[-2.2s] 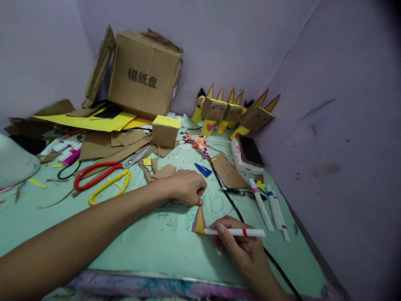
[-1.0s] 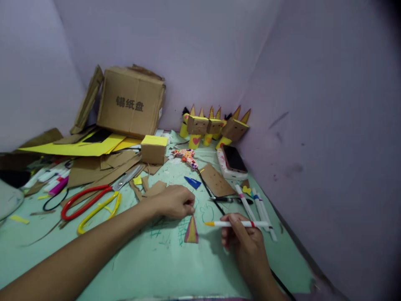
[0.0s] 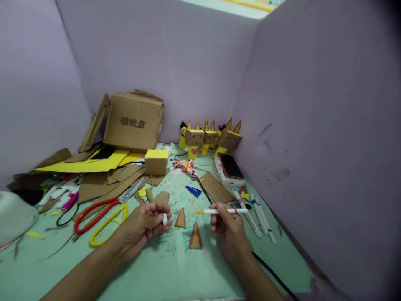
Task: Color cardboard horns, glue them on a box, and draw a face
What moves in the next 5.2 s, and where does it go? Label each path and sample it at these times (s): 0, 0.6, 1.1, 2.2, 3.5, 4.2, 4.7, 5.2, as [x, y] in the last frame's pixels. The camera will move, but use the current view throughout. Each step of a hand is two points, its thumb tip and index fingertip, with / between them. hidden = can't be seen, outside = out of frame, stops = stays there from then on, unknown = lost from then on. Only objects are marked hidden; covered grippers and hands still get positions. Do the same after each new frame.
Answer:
white marker with yellow-orange tip: [222, 212] [228, 218] [247, 234] [211, 205] [199, 223] [207, 219] [237, 229] [231, 232]
left hand: [171, 218]/[167, 211] [173, 222]/[178, 212] [169, 231]/[170, 243] [183, 208]/[181, 206] [184, 208]/[180, 207] [184, 207]/[180, 206] [181, 203]/[179, 207] [190, 214]/[191, 217]
right hand: [218, 203]/[211, 210] [224, 208]/[216, 214] [238, 222]/[230, 227] [203, 199]/[201, 206] [186, 217]/[182, 228] [196, 214]/[194, 224] [227, 218]/[221, 227] [222, 223]/[216, 235]

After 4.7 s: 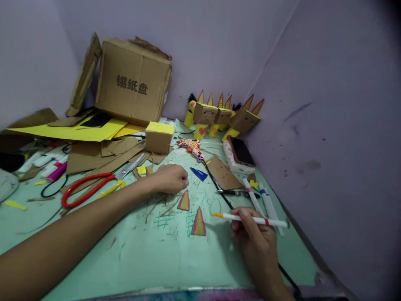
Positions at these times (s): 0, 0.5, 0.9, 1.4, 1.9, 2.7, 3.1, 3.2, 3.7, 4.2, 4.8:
white marker with yellow-orange tip: [251, 220] [242, 222] [240, 225] [234, 228] [234, 231] [235, 234] [237, 226] [233, 226] [235, 227] [238, 226] [232, 227]
left hand: [186, 184]/[183, 188] [195, 198]/[196, 201] [199, 206]/[196, 204] [199, 208]/[195, 204] [199, 208]/[194, 205] [199, 209]/[195, 205] [199, 209]/[194, 204] [199, 209]/[194, 204] [199, 209]/[194, 204] [199, 209]/[194, 205] [198, 206]/[195, 207]
right hand: [239, 208]/[230, 215] [233, 212]/[224, 222] [228, 214]/[220, 226] [220, 219]/[212, 230] [222, 221]/[217, 237] [220, 225]/[215, 242] [222, 218]/[215, 228] [220, 219]/[212, 227] [223, 218]/[216, 232] [225, 216]/[217, 230] [219, 219]/[213, 233]

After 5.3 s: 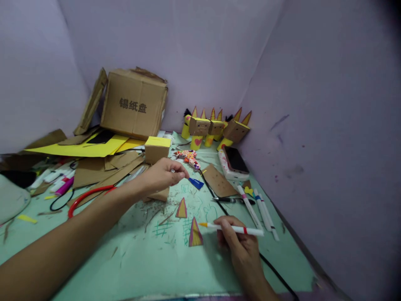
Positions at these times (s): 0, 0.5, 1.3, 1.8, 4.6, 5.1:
white marker with yellow-orange tip: [232, 228] [225, 194] [218, 202] [212, 206] hidden hidden
small white marker cap: hidden [179, 201] [185, 206] [185, 209] hidden hidden
left hand: [187, 178]/[188, 180] [186, 202]/[183, 199] [187, 203]/[186, 205] [190, 207]/[178, 214] [192, 234]/[178, 244] [165, 189]/[159, 198]
right hand: [222, 220]/[214, 230] [223, 183]/[214, 191] [211, 195]/[203, 205] [203, 199]/[199, 209] unknown

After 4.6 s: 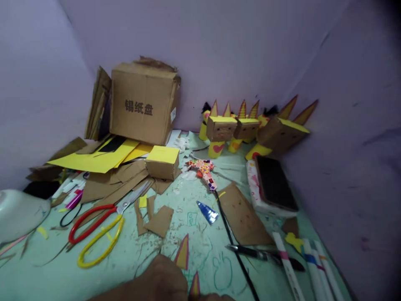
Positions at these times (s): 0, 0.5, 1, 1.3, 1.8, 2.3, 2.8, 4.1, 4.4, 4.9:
pink-edged cardboard horn: [195, 287] [195, 287] [195, 287] [195, 287] [195, 287] [195, 287] [198, 294] hidden hidden [203, 274]
small cardboard box with yellow top: [163, 162] [163, 162] [163, 162] [167, 159] [144, 150] [145, 148] [139, 144] [128, 134] [122, 136] [118, 136]
small blue tube: [207, 212] [207, 212] [207, 212] [207, 212] [201, 205] [290, 222] [296, 237] stops
left hand: [190, 298]/outside [159, 229]/[150, 240] [159, 170]/[159, 142] [163, 169]/[155, 137] [138, 162]/[130, 124] [144, 157]/[132, 121] [130, 164]/[119, 115] [114, 162]/[100, 105] [105, 164]/[88, 102] [104, 163]/[82, 104]

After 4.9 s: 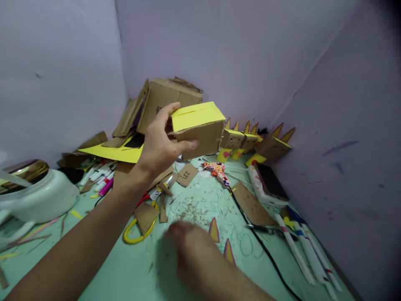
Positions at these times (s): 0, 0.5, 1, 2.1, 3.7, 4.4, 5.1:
small cardboard box with yellow top: [198, 129] [201, 131] [207, 139] [209, 187] hidden [212, 185] [216, 189]
floral hot glue gun: [216, 171] [216, 171] [216, 171] [216, 171] [253, 172] [272, 183] [263, 192]
left hand: [201, 142]/[184, 106] [201, 147]/[187, 109] [210, 156]/[196, 118] [206, 192]/[197, 171] unknown
right hand: [169, 246]/[163, 231] [157, 276]/[151, 245] [225, 246]/[214, 244] [296, 189]/[292, 187] [249, 178]/[245, 174] [267, 193]/[259, 186] [262, 199]/[254, 190]

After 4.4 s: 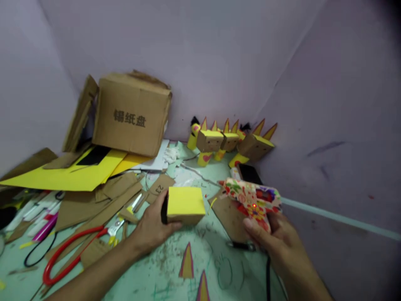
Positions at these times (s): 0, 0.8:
floral hot glue gun: [251, 199] [242, 211]
left hand: [180, 222]/[171, 190] [184, 230]/[181, 195]
right hand: [244, 217]/[237, 204] [239, 225]/[232, 209]

